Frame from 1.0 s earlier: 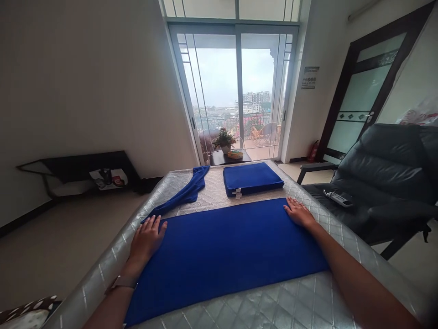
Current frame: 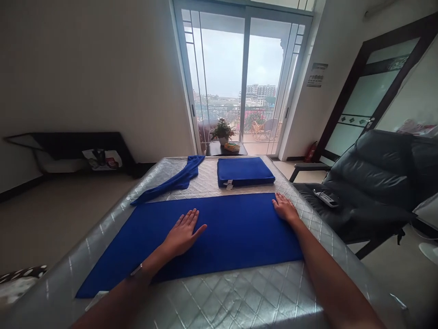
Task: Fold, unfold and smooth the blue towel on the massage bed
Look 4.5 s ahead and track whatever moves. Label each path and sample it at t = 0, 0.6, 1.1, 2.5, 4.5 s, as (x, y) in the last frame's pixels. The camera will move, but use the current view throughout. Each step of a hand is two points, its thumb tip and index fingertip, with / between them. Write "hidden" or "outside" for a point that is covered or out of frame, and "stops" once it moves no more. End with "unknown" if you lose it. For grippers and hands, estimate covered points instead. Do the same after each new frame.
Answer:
flat blue towel with white tag: (208, 229) (208, 231) (210, 233) (214, 231) (218, 232)
left hand: (205, 227)/(199, 212) (134, 242)/(124, 227) (135, 241)/(129, 226) (219, 255)/(216, 230) (135, 255)/(122, 240)
right hand: (273, 201)/(275, 194) (274, 201)/(276, 194) (221, 217)/(226, 204) (282, 221)/(287, 211) (243, 201)/(247, 193)

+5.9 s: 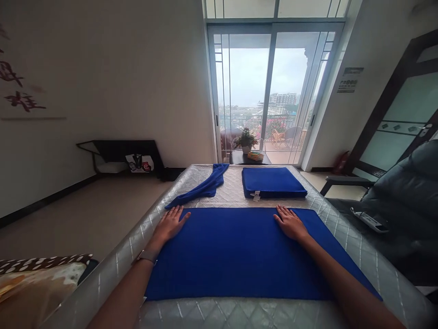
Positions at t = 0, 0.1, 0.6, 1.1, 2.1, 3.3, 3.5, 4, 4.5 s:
left hand: (189, 215)/(182, 207) (189, 215)/(182, 207) (189, 215)/(182, 207) (188, 214)/(182, 206) (189, 214)/(182, 207) (228, 217)/(225, 208) (251, 224)/(245, 211) (188, 215)/(180, 208) (189, 214)/(180, 206)
right hand: (275, 216)/(277, 207) (275, 215)/(277, 207) (306, 218)/(311, 211) (306, 218)/(309, 211) (239, 219)/(242, 209) (303, 218)/(305, 210) (303, 218)/(305, 210) (303, 219)/(305, 210) (294, 215)/(295, 206)

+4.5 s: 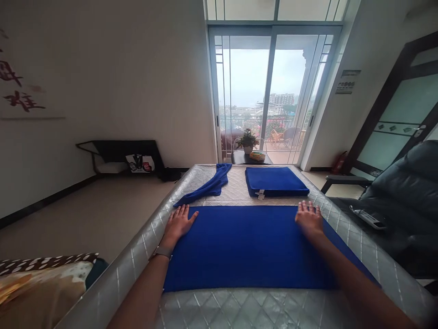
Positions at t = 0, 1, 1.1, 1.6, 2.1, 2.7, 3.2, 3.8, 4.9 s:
left hand: (197, 212)/(187, 205) (195, 213)/(186, 206) (194, 213)/(187, 206) (224, 212)/(224, 205) (232, 215)/(225, 205) (193, 213)/(186, 206) (194, 213)/(186, 205) (194, 213)/(186, 206) (214, 213)/(213, 208)
right hand: (298, 213)/(299, 204) (309, 214)/(313, 207) (308, 214)/(312, 207) (307, 214)/(310, 207) (307, 214)/(310, 207) (309, 215)/(312, 207) (310, 214)/(313, 207) (248, 222)/(252, 212) (307, 221)/(310, 212)

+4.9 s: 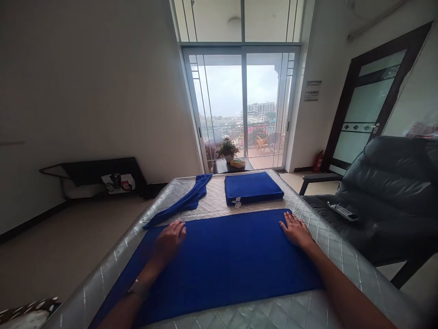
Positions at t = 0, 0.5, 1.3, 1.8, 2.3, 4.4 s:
left hand: (185, 229)/(186, 224) (228, 228)/(220, 218) (175, 231)/(165, 224) (175, 230)/(165, 223) (174, 231)/(165, 224) (153, 257)/(154, 244)
right hand: (281, 223)/(285, 214) (281, 223)/(285, 214) (284, 222)/(286, 214) (215, 228)/(220, 217) (283, 217)/(286, 209) (255, 233)/(255, 221)

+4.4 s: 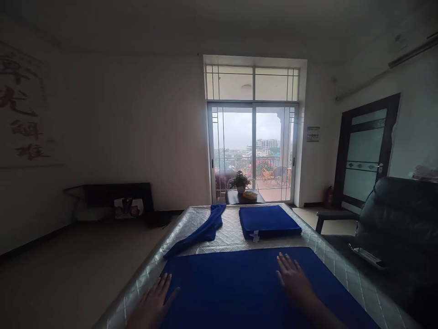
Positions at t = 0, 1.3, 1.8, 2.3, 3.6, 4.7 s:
flat blue towel with white tag: (240, 292) (242, 301) (243, 301) (243, 299) (238, 302) (240, 304)
left hand: (173, 293)/(173, 278) (191, 294)/(184, 276) (246, 321)/(239, 289) outside/(153, 325) unknown
right hand: (279, 271)/(277, 258) (323, 283)/(324, 269) (323, 283)/(324, 270) (324, 284)/(325, 270) (341, 310)/(338, 289) (343, 312)/(338, 291)

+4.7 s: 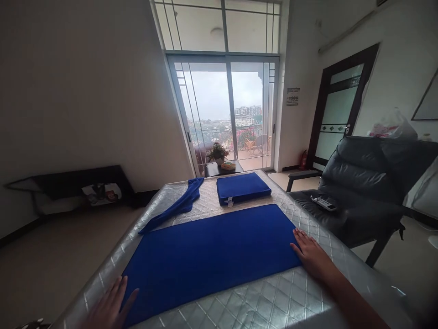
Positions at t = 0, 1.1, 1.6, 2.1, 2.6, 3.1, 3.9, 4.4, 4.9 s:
flat blue towel with white tag: (212, 254) (215, 251) (213, 254) (215, 253) (213, 251) (216, 252) (217, 251) (220, 251) (223, 251)
left hand: (130, 302)/(134, 283) (129, 308)/(137, 289) (126, 311)/(135, 289) unknown
right hand: (292, 244)/(292, 231) (223, 263)/(227, 243) (293, 242)/(296, 229) (291, 242)/(294, 229) (292, 242)/(294, 229) (292, 243)/(295, 229) (215, 245)/(219, 230) (262, 223)/(266, 213) (271, 219)/(276, 211)

